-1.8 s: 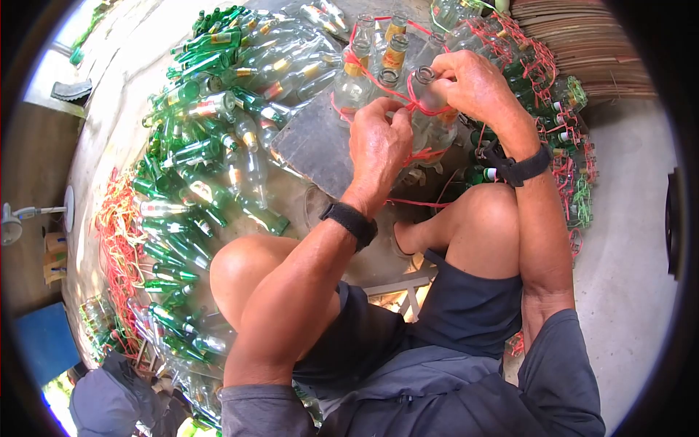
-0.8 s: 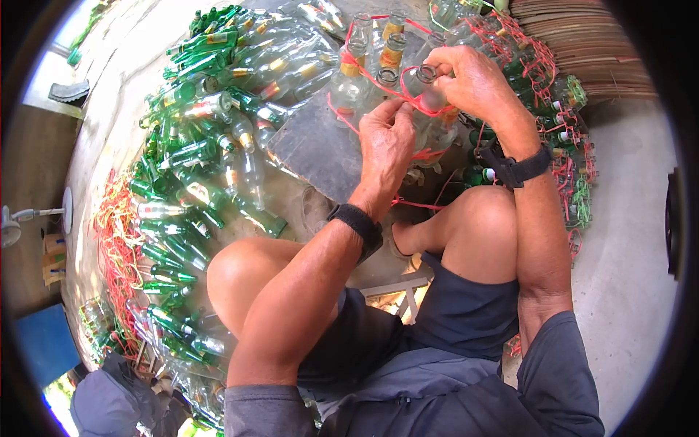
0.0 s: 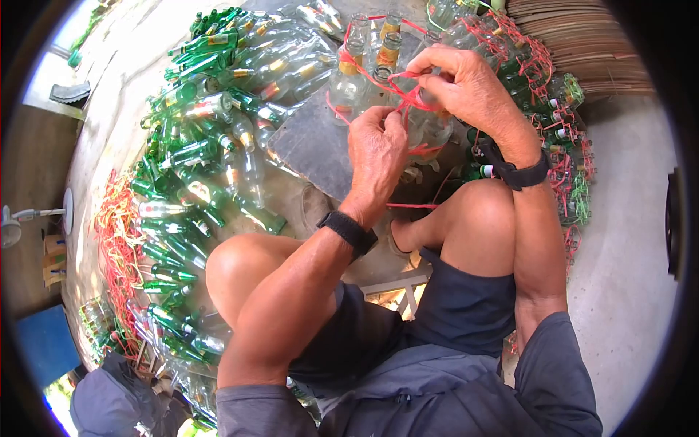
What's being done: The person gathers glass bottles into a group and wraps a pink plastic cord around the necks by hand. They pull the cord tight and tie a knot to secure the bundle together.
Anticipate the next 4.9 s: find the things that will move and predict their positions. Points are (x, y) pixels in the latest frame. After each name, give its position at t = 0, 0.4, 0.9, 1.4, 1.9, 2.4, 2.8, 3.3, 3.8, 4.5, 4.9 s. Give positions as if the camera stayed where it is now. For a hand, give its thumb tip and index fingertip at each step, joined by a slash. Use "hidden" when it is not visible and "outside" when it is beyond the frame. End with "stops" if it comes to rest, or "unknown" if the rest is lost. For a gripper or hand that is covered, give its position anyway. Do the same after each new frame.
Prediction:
pink plastic cord: (410, 98) (408, 134) (414, 158) (436, 152) (441, 146) (479, 150) (457, 133) (506, 194) (487, 225) (447, 210) (441, 212)
left hand: (394, 113)/(400, 114) (382, 169)/(377, 178) (412, 225)/(410, 221) (407, 231)/(406, 230) (408, 223)/(407, 224) (414, 205)/(413, 204) (417, 204)/(414, 199) (411, 215)/(409, 204) (446, 193)/(462, 168) (439, 211)/(442, 203) (430, 214)/(435, 206)
right hand: (426, 79)/(414, 73) (441, 72)/(429, 65) (461, 107)/(463, 105) (454, 122)/(459, 130) (459, 100)/(455, 106) (479, 47)/(473, 44) (536, 94)/(529, 84) (610, 154)/(606, 150) (616, 279)/(617, 280) (474, 147)/(466, 140) (469, 151)/(455, 150)

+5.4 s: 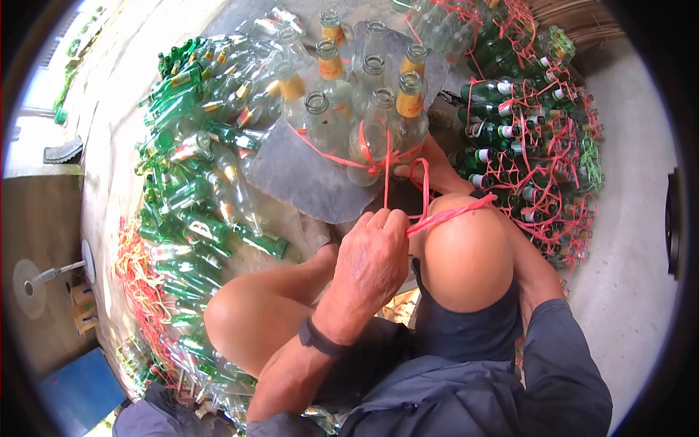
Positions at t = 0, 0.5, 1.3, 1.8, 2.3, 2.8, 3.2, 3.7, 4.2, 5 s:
pink plastic cord: (388, 186) (384, 176) (386, 178) (378, 181) (372, 177) (392, 223) (402, 214) (402, 161) (399, 162) (382, 169)
left hand: (398, 234)/(402, 227) (392, 238)/(393, 236) (385, 235)/(382, 237) (383, 238)/(383, 235) (384, 242)/(381, 223) (381, 137)/(360, 107) (382, 128)/(368, 110) (382, 127)/(372, 111) (383, 141)/(369, 113) (360, 171)/(359, 161)
right hand: (395, 168)/(395, 131) (386, 164)/(387, 126) (409, 165)/(416, 131) (388, 167)/(393, 183) (378, 176)/(389, 191) (386, 179)/(392, 187) (396, 171)/(397, 175) (416, 151)/(414, 158) (400, 116)/(407, 125) (409, 179)/(418, 190)

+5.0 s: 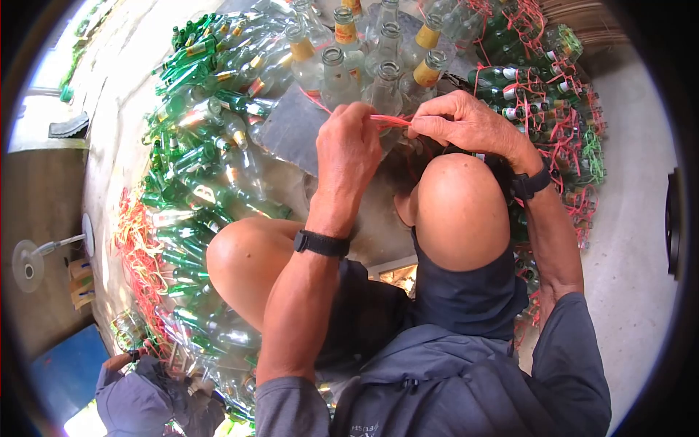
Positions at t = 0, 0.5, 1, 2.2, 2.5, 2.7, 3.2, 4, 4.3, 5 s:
pink plastic cord: (391, 120) (383, 126) (381, 127) (381, 129) (380, 130) (381, 130) stops
left hand: (370, 122)/(369, 114) (378, 145)/(379, 136) (382, 135)/(377, 135) (378, 134)/(385, 138) (375, 134)/(385, 137) (378, 135)/(386, 138) (379, 136)/(387, 137) (379, 140)/(389, 138) (384, 139)/(389, 139) (386, 140)/(393, 140)
right hand: (416, 127)/(424, 141) (426, 153)/(442, 170) (415, 166)/(428, 175) (406, 124)/(394, 131) (402, 121)/(398, 133) (393, 123)/(396, 136) (389, 125)/(388, 134) (403, 166)/(408, 176) (397, 169)/(400, 176) (405, 149)/(393, 143)

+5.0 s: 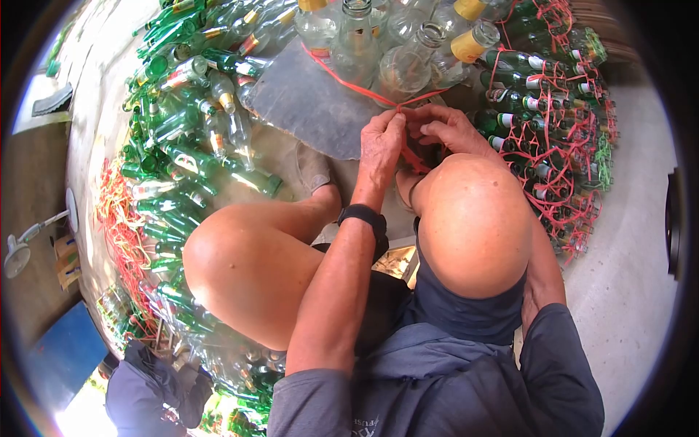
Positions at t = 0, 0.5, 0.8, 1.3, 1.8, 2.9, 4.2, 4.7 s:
right hand: (422, 127)/(408, 118) (411, 128)/(395, 119) (415, 120)/(405, 118) (423, 123)/(417, 125) (432, 110)/(430, 116) (411, 131)/(416, 139) (412, 113)/(408, 110) (405, 112)/(397, 111)

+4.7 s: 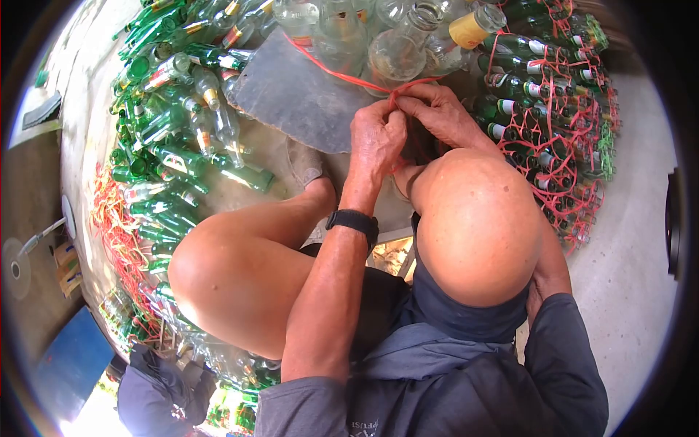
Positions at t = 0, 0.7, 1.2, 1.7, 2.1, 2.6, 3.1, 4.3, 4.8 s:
left hand: (398, 112)/(401, 112) (375, 90)/(383, 98) (360, 82)/(364, 85) (362, 83)/(371, 91) (365, 86)/(374, 95) (366, 87)/(376, 103) (389, 101)/(389, 105) (378, 94)/(378, 98) (380, 93)/(378, 104)
right hand: (399, 101)/(389, 101) (427, 80)/(417, 87) (425, 86)/(418, 86) (434, 84)/(425, 84) (434, 84)/(423, 85) (434, 82)/(423, 83) (423, 99)/(416, 96) (413, 108)/(406, 109) (408, 95)/(397, 94)

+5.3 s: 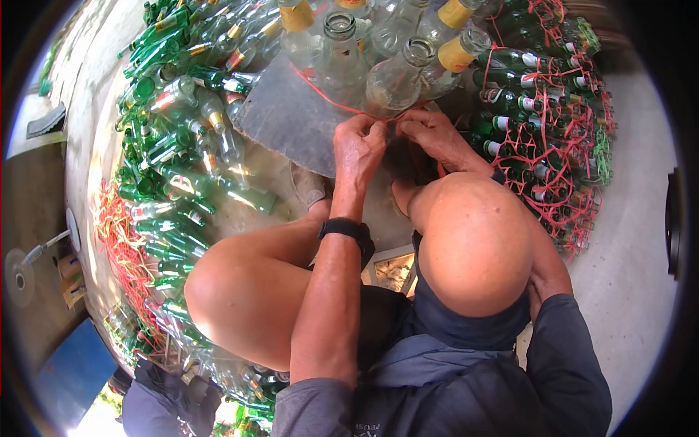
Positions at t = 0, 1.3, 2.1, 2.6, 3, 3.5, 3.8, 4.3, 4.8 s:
left hand: (380, 123)/(379, 128) (377, 121)/(378, 122) (376, 122)/(377, 123) (376, 121)/(376, 122) (375, 121)/(374, 123) (372, 123)/(377, 135) (379, 140)/(383, 152) (380, 137)/(390, 145) (378, 131)/(381, 130)
right hand: (402, 128)/(398, 136) (398, 127)/(393, 134) (396, 132)/(389, 129) (398, 120)/(395, 126) (401, 115)/(400, 122) (392, 127)/(387, 127) (390, 129)/(385, 131) stops

